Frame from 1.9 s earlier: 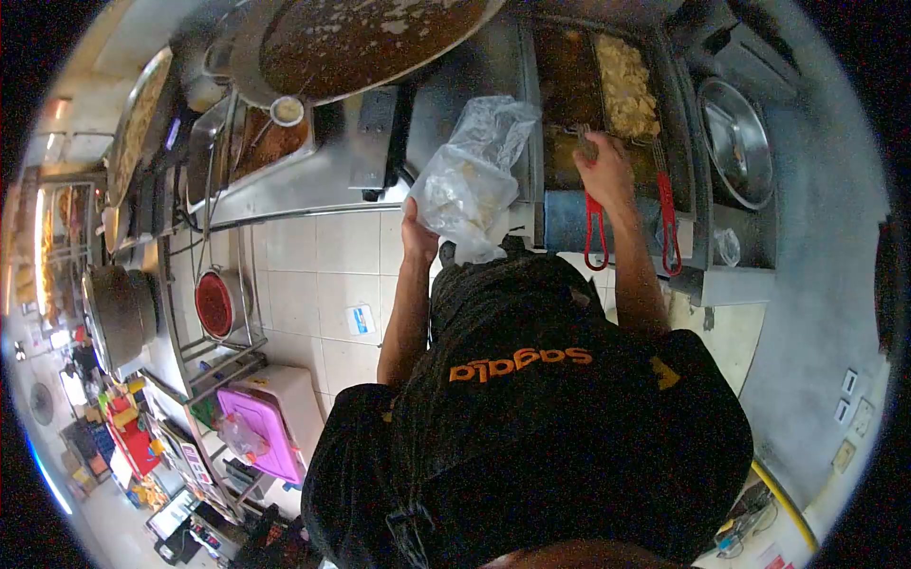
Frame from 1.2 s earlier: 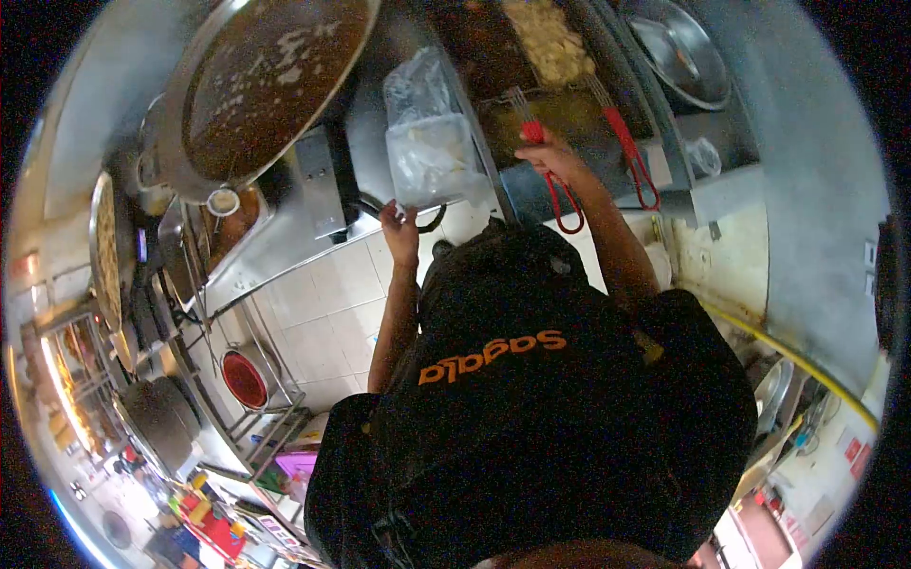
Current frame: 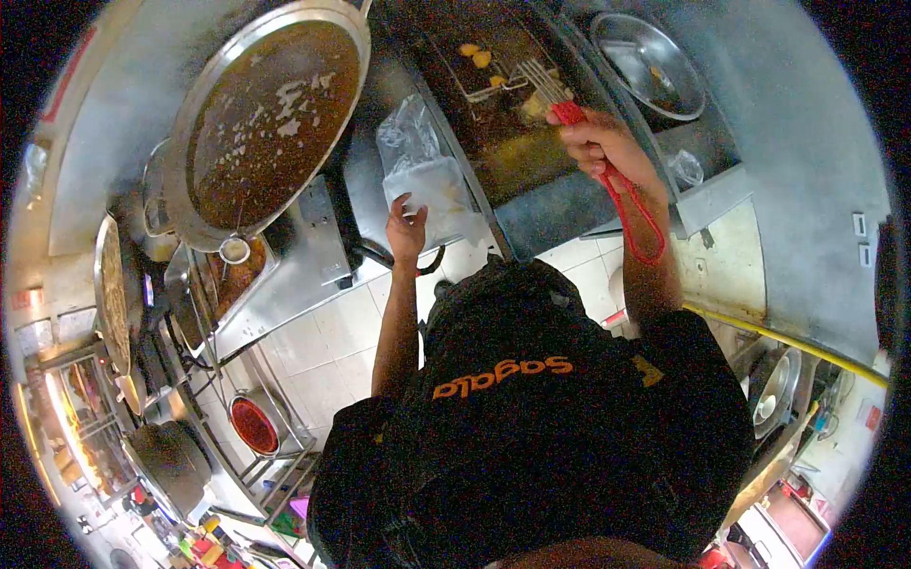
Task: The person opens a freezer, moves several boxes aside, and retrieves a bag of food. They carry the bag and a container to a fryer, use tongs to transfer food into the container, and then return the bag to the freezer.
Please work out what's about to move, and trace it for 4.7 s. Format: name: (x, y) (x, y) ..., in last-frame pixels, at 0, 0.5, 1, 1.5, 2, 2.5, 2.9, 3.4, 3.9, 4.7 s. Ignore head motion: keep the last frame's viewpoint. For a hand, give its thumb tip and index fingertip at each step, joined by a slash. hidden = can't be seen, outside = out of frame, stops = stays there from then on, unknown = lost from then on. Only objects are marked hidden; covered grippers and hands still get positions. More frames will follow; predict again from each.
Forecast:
left hand: (426, 210)/(407, 196) (404, 197)/(396, 198) (398, 179)/(394, 185) (364, 220)/(359, 219) (434, 240)/(390, 202) (396, 226)/(370, 210) (403, 237)/(372, 218) (455, 373)/(455, 364) (502, 471)/(501, 461) (483, 564)/(481, 553)
right hand: (567, 132)/(550, 120) (583, 132)/(548, 135) (425, 204)/(428, 180) (476, 202)/(480, 193) (455, 198)/(460, 193) (482, 195)/(488, 188) (482, 208)/(487, 196) (489, 340)/(485, 329) (484, 432)/(484, 418) (415, 480)/(417, 480)

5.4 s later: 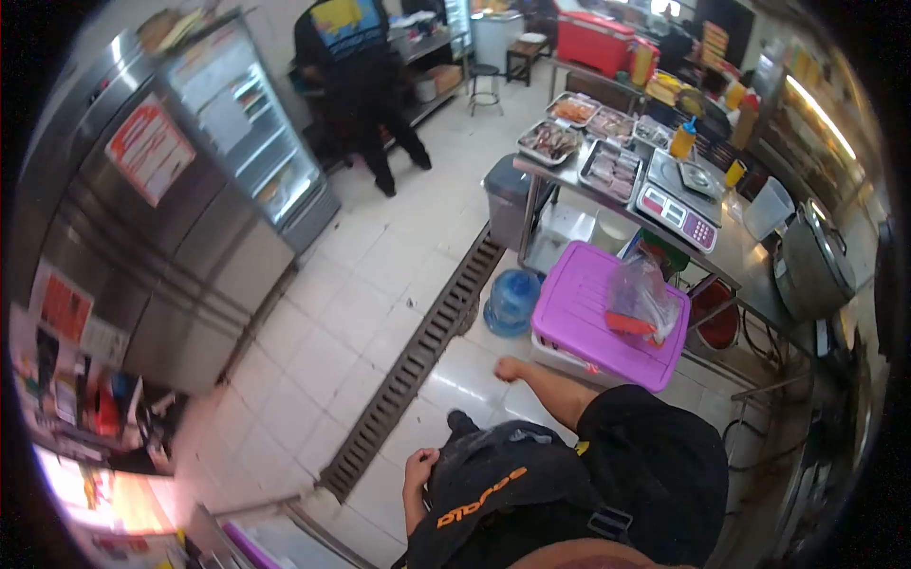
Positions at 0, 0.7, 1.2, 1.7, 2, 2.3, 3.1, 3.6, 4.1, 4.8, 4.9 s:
yellow and white paper food box: hidden hidden hidden hidden hidden hidden (738, 82) (738, 82) (740, 82) (743, 68) (742, 63)
left hand: (439, 453)/(437, 455) (369, 258)/(370, 263) (373, 193)/(373, 199) (434, 104)/(434, 107) (471, 91)/(471, 95) (488, 93)/(489, 97) (646, 88)/(646, 92) (716, 78)/(717, 78) (741, 84)/(742, 81) (743, 68)/(744, 64) (742, 62)/(742, 58)
right hand: (496, 376)/(502, 379) (478, 278)/(480, 280) (434, 147)/(435, 151) (485, 138)/(482, 140) (518, 108)/(516, 109) (549, 75)/(548, 77) (637, 119)/(635, 119) (707, 129)/(706, 131) (710, 184)/(707, 182) (748, 193)/(746, 194) (751, 191)/(749, 192)

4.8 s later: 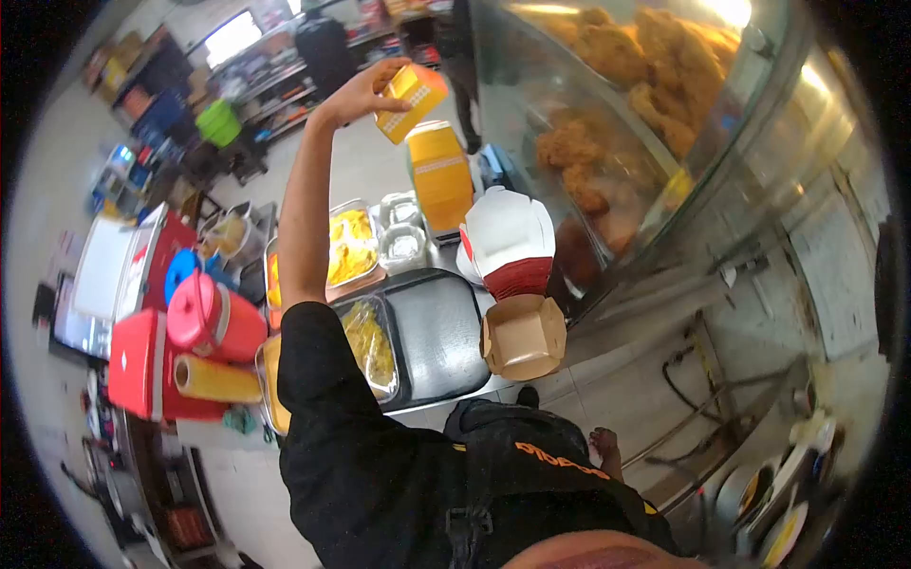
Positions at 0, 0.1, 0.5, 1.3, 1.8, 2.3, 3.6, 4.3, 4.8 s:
yellow and white paper food box: (410, 102) (378, 108) (181, 388) (253, 542) (198, 509) (188, 519) outside hidden outside
left hand: (407, 110)/(409, 67) (373, 113)/(375, 65) (171, 415)/(162, 326) (236, 558)/(232, 541) (183, 541)/(182, 538) (173, 540)/(175, 541) outside unknown
right hand: (591, 431)/(588, 435) (598, 417)/(594, 421) (558, 403)/(560, 405) (257, 540)/(249, 524) (191, 509)/(199, 507) (176, 515)/(179, 511) outside outside unknown

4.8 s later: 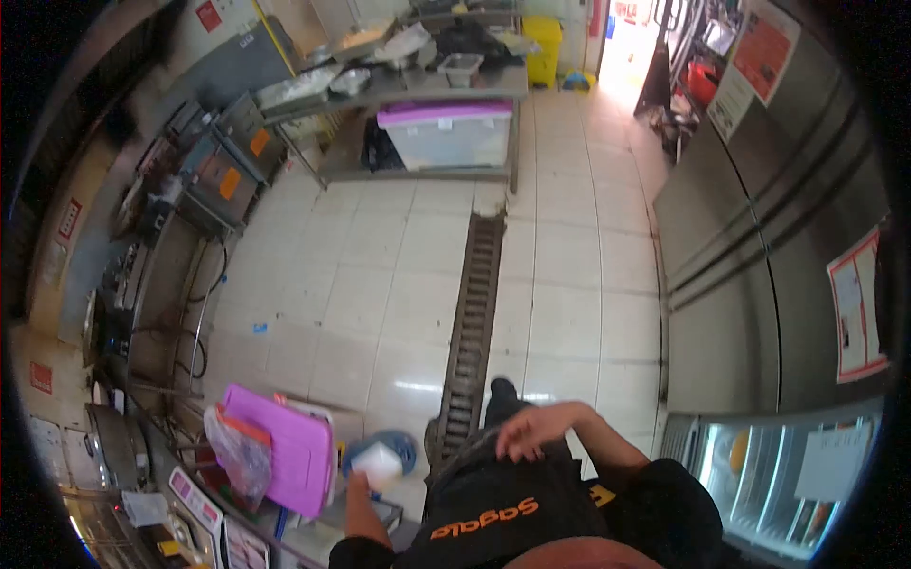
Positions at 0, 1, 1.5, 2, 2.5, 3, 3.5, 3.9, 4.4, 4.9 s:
yellow and white paper food box: (377, 465) (268, 240) (245, 178) (222, 156) (211, 148) (210, 154) (202, 150) (203, 154) (204, 148) (197, 122)
crumpled clear plastic: hidden hidden (261, 113) (229, 101) (223, 116) (216, 121) (211, 124) (203, 119) hidden hidden
left hand: (369, 455)/(352, 448) (257, 246)/(256, 250) (236, 179)/(239, 184) (216, 154)/(218, 156) (206, 147)/(207, 148) (205, 156)/(205, 158) (196, 153)/(197, 157) (197, 156)/(198, 160) (198, 149)/(199, 154) (191, 126)/(192, 127)
right hand: (514, 454)/(501, 457) (312, 177)/(314, 178) (263, 103)/(267, 104) (231, 94)/(231, 92) (223, 114)/(224, 117) (222, 129)/(224, 130) (214, 119)/(212, 123) (209, 112)/(207, 115) (209, 115)/(210, 116) (202, 107)/(202, 113)

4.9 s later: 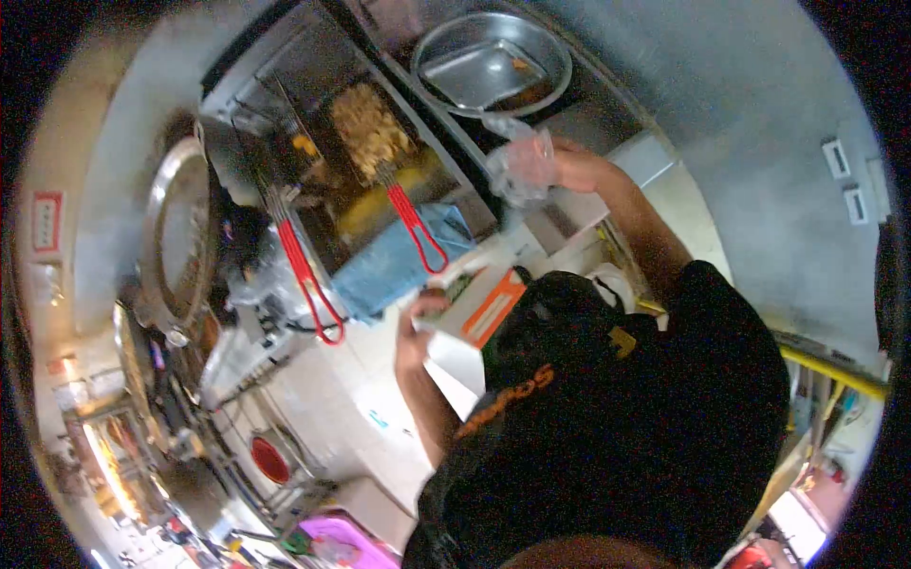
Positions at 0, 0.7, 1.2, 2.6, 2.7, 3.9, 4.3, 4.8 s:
yellow and white paper food box: (470, 324) (520, 297) (457, 319) (276, 317) (276, 307) (302, 345) (295, 361) (274, 410)
pair of golden nuggets: (303, 144) (303, 144) (303, 144) (226, 197) (214, 228) (288, 345) (281, 362) (263, 409)
golden nugget: hidden (307, 181) (307, 181) hidden hidden (199, 247) (292, 369) (273, 413)
left hand: (439, 323)/(439, 303) (510, 247)/(519, 217) (434, 284)/(439, 251) (256, 332)/(255, 321) (255, 322)/(253, 311) (280, 361)/(281, 348) (276, 376)/(274, 364) (261, 419)/(261, 409)
right hand: (534, 144)/(514, 147) (492, 143)/(464, 144) (356, 142)/(337, 151) (227, 205)/(219, 198) (216, 236)/(204, 226) (221, 233)/(212, 229) (252, 350)/(247, 350) (277, 300)/(281, 294)

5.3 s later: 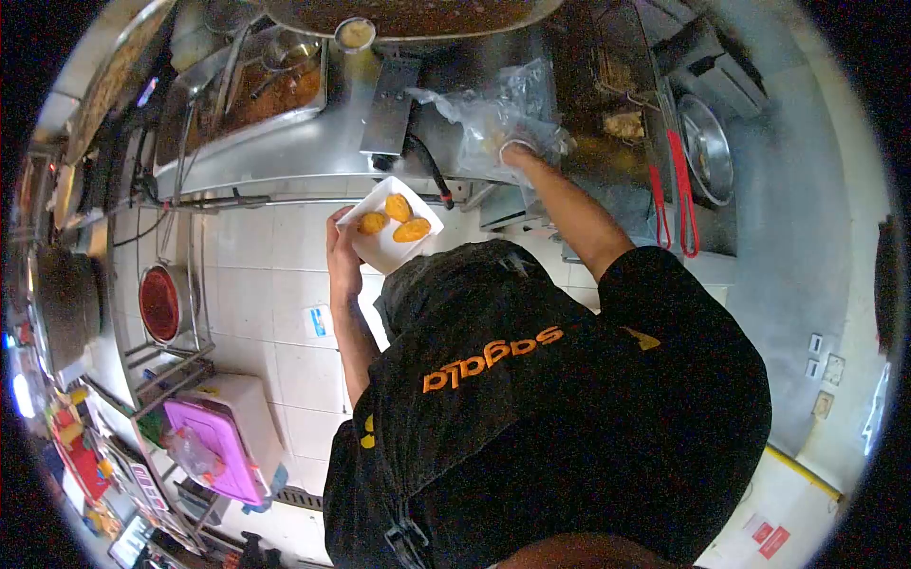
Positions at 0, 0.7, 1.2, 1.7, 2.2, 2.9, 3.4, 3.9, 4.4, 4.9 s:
red-handled fryer basket: (655, 97) (655, 97) (655, 97) (660, 90) (634, 113) (591, 120) stops
yellow and white paper food box: (390, 225) (402, 212) (409, 216) (436, 205) (461, 194) (452, 215) (453, 195) (474, 213) (480, 215) (437, 260)
pair of golden nuggets: (386, 215) (400, 201) (407, 205) (435, 196) (459, 185) (451, 205) (455, 183) (472, 200) (478, 203) (434, 249)
golden nugget: (411, 230) (423, 219) (429, 225) (456, 217) (480, 205) (471, 224) (473, 202) (494, 214) (501, 216) (459, 255)
handful of pale food pieces: hidden (583, 65) (618, 37) (618, 37) (618, 35) hidden hidden hidden hidden hidden
left hand: (349, 221)/(354, 209) (362, 204)/(365, 193) (371, 206)/(373, 195) (401, 192)/(402, 184) (428, 184)/(423, 174) (421, 204)/(417, 194) (427, 189)/(417, 176) (447, 209)/(433, 200) (453, 216)/(440, 206) (407, 279)/(395, 263)
right hand: (491, 153)/(496, 129) (578, 83)/(583, 61) (692, 78)/(699, 92) (685, 117)/(680, 117) (632, 164)/(635, 148) (593, 148)/(583, 151) (825, 236)/(819, 202) (746, 151)/(735, 153) (716, 143)/(715, 144) (507, 188)/(492, 212)

